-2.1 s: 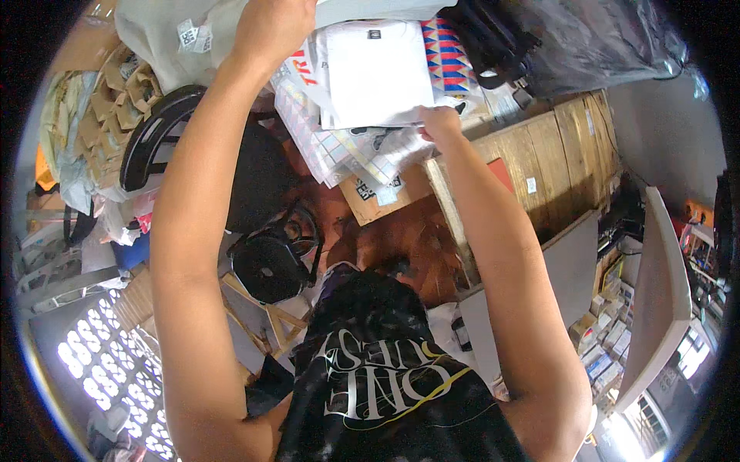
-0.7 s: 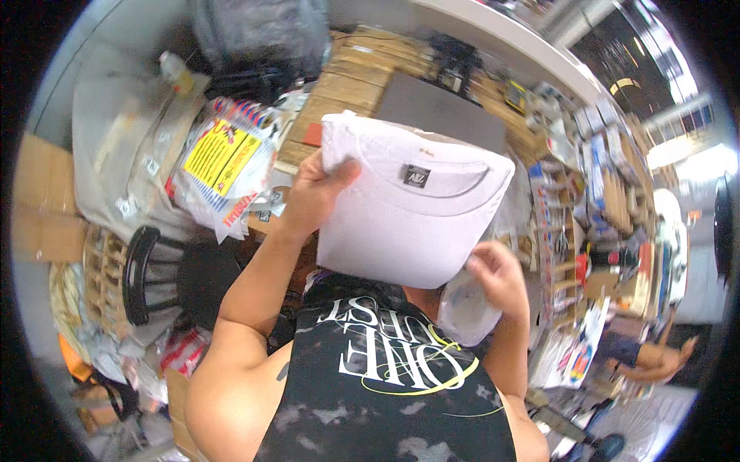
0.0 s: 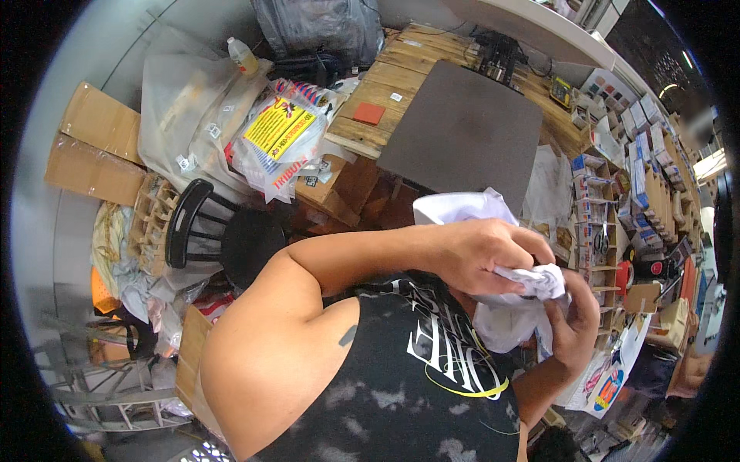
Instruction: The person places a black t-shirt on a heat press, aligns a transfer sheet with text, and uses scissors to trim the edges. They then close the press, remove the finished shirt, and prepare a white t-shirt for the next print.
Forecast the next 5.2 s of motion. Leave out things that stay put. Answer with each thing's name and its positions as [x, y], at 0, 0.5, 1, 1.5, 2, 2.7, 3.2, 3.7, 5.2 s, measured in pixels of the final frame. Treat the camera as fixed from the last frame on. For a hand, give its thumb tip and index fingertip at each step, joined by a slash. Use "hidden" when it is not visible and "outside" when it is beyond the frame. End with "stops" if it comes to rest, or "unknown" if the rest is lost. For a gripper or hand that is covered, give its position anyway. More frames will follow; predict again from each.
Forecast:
white t-shirt: [491, 248] [490, 278] [454, 275] [471, 277] [465, 278] [388, 210] [419, 215] [446, 255] [459, 240]
beige paper insert sheet: hidden [554, 330] [563, 262] [535, 281] [547, 246] [415, 52] [420, 46] [420, 46] [420, 56]
left hand: [515, 295]/[511, 280] [456, 316]/[462, 310] [426, 300]/[436, 296] [437, 297]/[439, 287] [463, 315]/[459, 305] [388, 240]/[391, 243] [404, 213]/[406, 221] [398, 81]/[402, 91] [403, 65]/[401, 65]
right hand: [550, 305]/[559, 282] [573, 346]/[582, 341] [567, 303]/[574, 305] [528, 315]/[531, 314] [555, 286]/[561, 279] [427, 67]/[432, 72] [422, 263]/[426, 254] [446, 292]/[442, 284] [422, 252]/[427, 256]

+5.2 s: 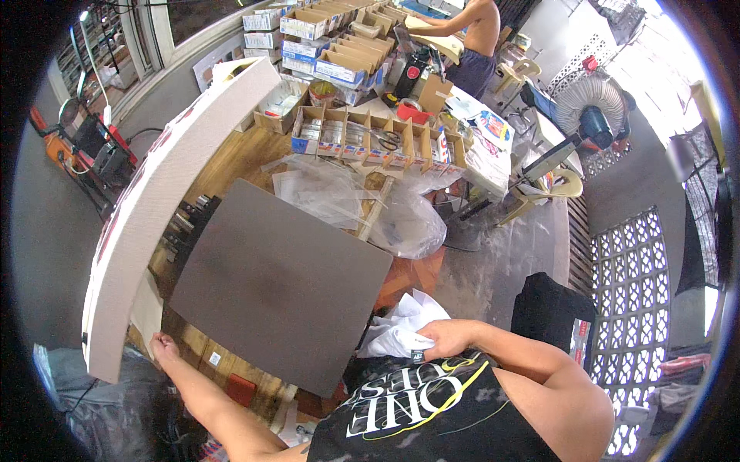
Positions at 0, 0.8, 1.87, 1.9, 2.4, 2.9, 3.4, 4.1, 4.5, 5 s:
white t-shirt: [402, 326] [391, 328] [390, 358] [387, 360] [364, 380] [350, 384] [349, 383] [353, 387] [346, 351] [343, 317]
left hand: [154, 329]/[155, 333] [177, 339]/[169, 334] [364, 440]/[352, 444] [355, 444]/[345, 447] [312, 454]/[305, 452] [297, 446]/[291, 442] [297, 445]/[292, 441] [305, 449]/[299, 444] [278, 433]/[262, 439] [281, 436]/[267, 435]
right hand: [423, 362]/[420, 355] [426, 341]/[418, 335] [436, 218]/[435, 215] [434, 219]/[434, 215] [442, 246]/[442, 231] [433, 262]/[434, 239] [426, 260]/[426, 237] [424, 270]/[423, 246] [416, 277]/[413, 258] [344, 243]/[345, 237]

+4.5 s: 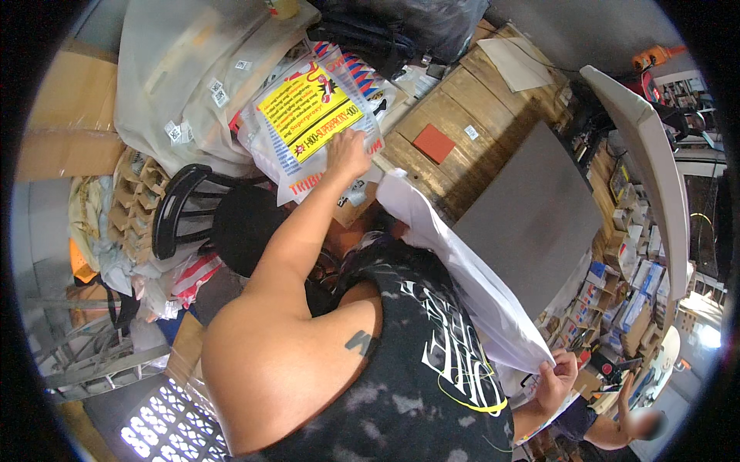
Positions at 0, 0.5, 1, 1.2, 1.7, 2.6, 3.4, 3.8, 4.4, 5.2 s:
white t-shirt: [476, 283] [486, 280] [472, 257] [467, 254] [470, 284] [470, 258] [470, 257] [470, 256] [469, 252] [496, 280]
transfer film sheets with yellow and red print: [311, 111] [310, 115] [285, 77] [331, 42] [648, 263] hidden hidden hidden [265, 58] [308, 143]
left hand: [372, 161]/[368, 139] [351, 157]/[355, 141] [265, 36]/[279, 19] outside unknown
right hand: [544, 364]/[554, 363] [555, 304]/[558, 306] [514, 282]/[518, 275] [499, 276]/[509, 267] [499, 258]/[507, 253] [497, 264]/[506, 257] [499, 264]/[508, 257] [497, 267]/[508, 260] [511, 278]/[516, 269] [527, 293]/[533, 287]

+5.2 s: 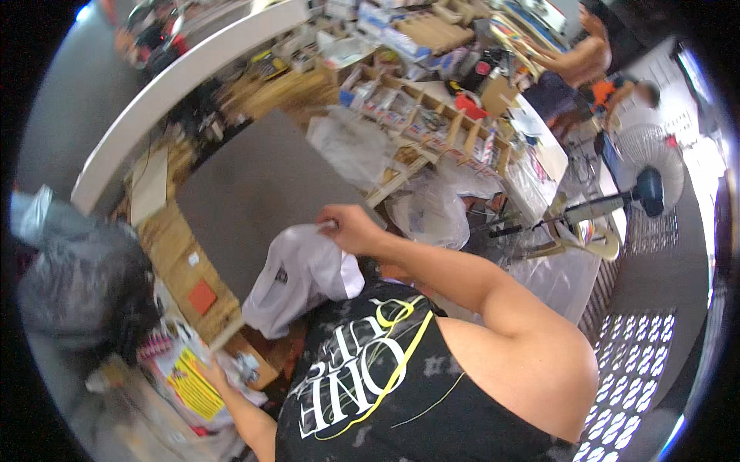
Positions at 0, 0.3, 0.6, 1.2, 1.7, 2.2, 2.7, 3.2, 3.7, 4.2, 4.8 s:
white t-shirt: [301, 277] [309, 305] [354, 277] [378, 257] [345, 258] [336, 260] [338, 258] [336, 254] [344, 251] [279, 229] [281, 236]
left hand: [207, 354]/[190, 354] [279, 317]/[270, 289] [273, 337]/[271, 324] [235, 361]/[224, 365] [202, 372]/[199, 358] [196, 370]/[194, 372] [244, 355]/[243, 359] [278, 349]/[273, 361] [283, 367]/[279, 365] [165, 284]/[164, 288] [200, 390]/[198, 386]
right hand: [324, 233]/[320, 224] [347, 293]/[337, 289] [421, 229]/[420, 220] [467, 180]/[468, 174] [446, 177]/[444, 171] [439, 170]/[432, 163] [441, 134]/[445, 137] [382, 164]/[393, 160] [384, 155]/[394, 152] [349, 105]/[344, 87] [348, 226]/[334, 202]

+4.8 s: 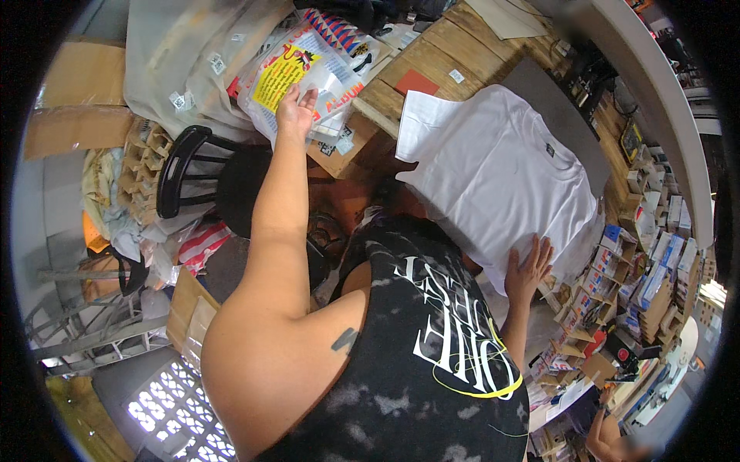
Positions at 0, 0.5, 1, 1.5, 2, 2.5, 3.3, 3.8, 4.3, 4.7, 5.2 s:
white t-shirt: [499, 179] [502, 187] [490, 179] [490, 177] [487, 170] [489, 188] [498, 194] [489, 190] [479, 188] stops
left hand: [297, 86]/[299, 83] [370, 144]/[369, 143] [396, 138]/[402, 142] [394, 129]/[400, 137] [395, 127]/[403, 136] [383, 114]/[389, 119] [493, 195]/[511, 179] [451, 158]/[461, 126] [424, 134]/[421, 121] [421, 130]/[409, 114] [417, 132]/[406, 116]
right hand: [515, 251]/[538, 236] [528, 268]/[544, 260] [526, 270]/[509, 256] [516, 270]/[509, 268] [530, 259]/[511, 243] [547, 271]/[539, 269] [502, 203]/[528, 191] [522, 238]/[547, 238] [531, 245]/[546, 252] [530, 243]/[534, 247] [529, 242]/[535, 247]

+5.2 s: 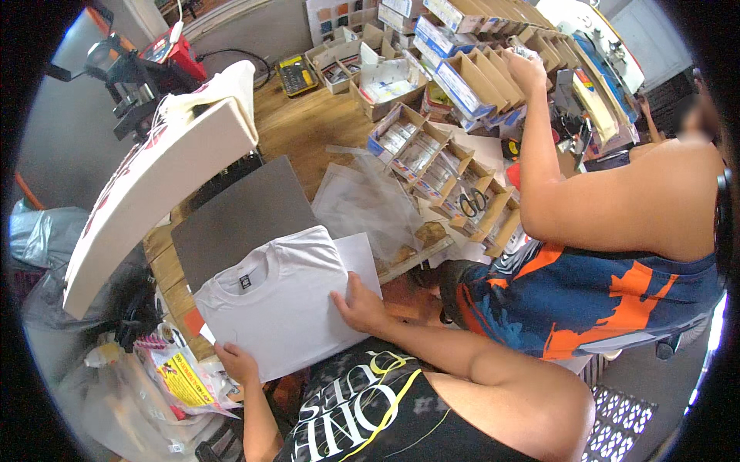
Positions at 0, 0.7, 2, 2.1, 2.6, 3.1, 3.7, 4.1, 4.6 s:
right hand: [334, 294]/[351, 275] [332, 292]/[349, 275] [407, 135]/[424, 130] [408, 135]/[424, 130] [412, 129]/[425, 129] [430, 121]/[432, 121] [436, 139]/[427, 126] [437, 130]/[433, 118] [433, 127]/[432, 114]

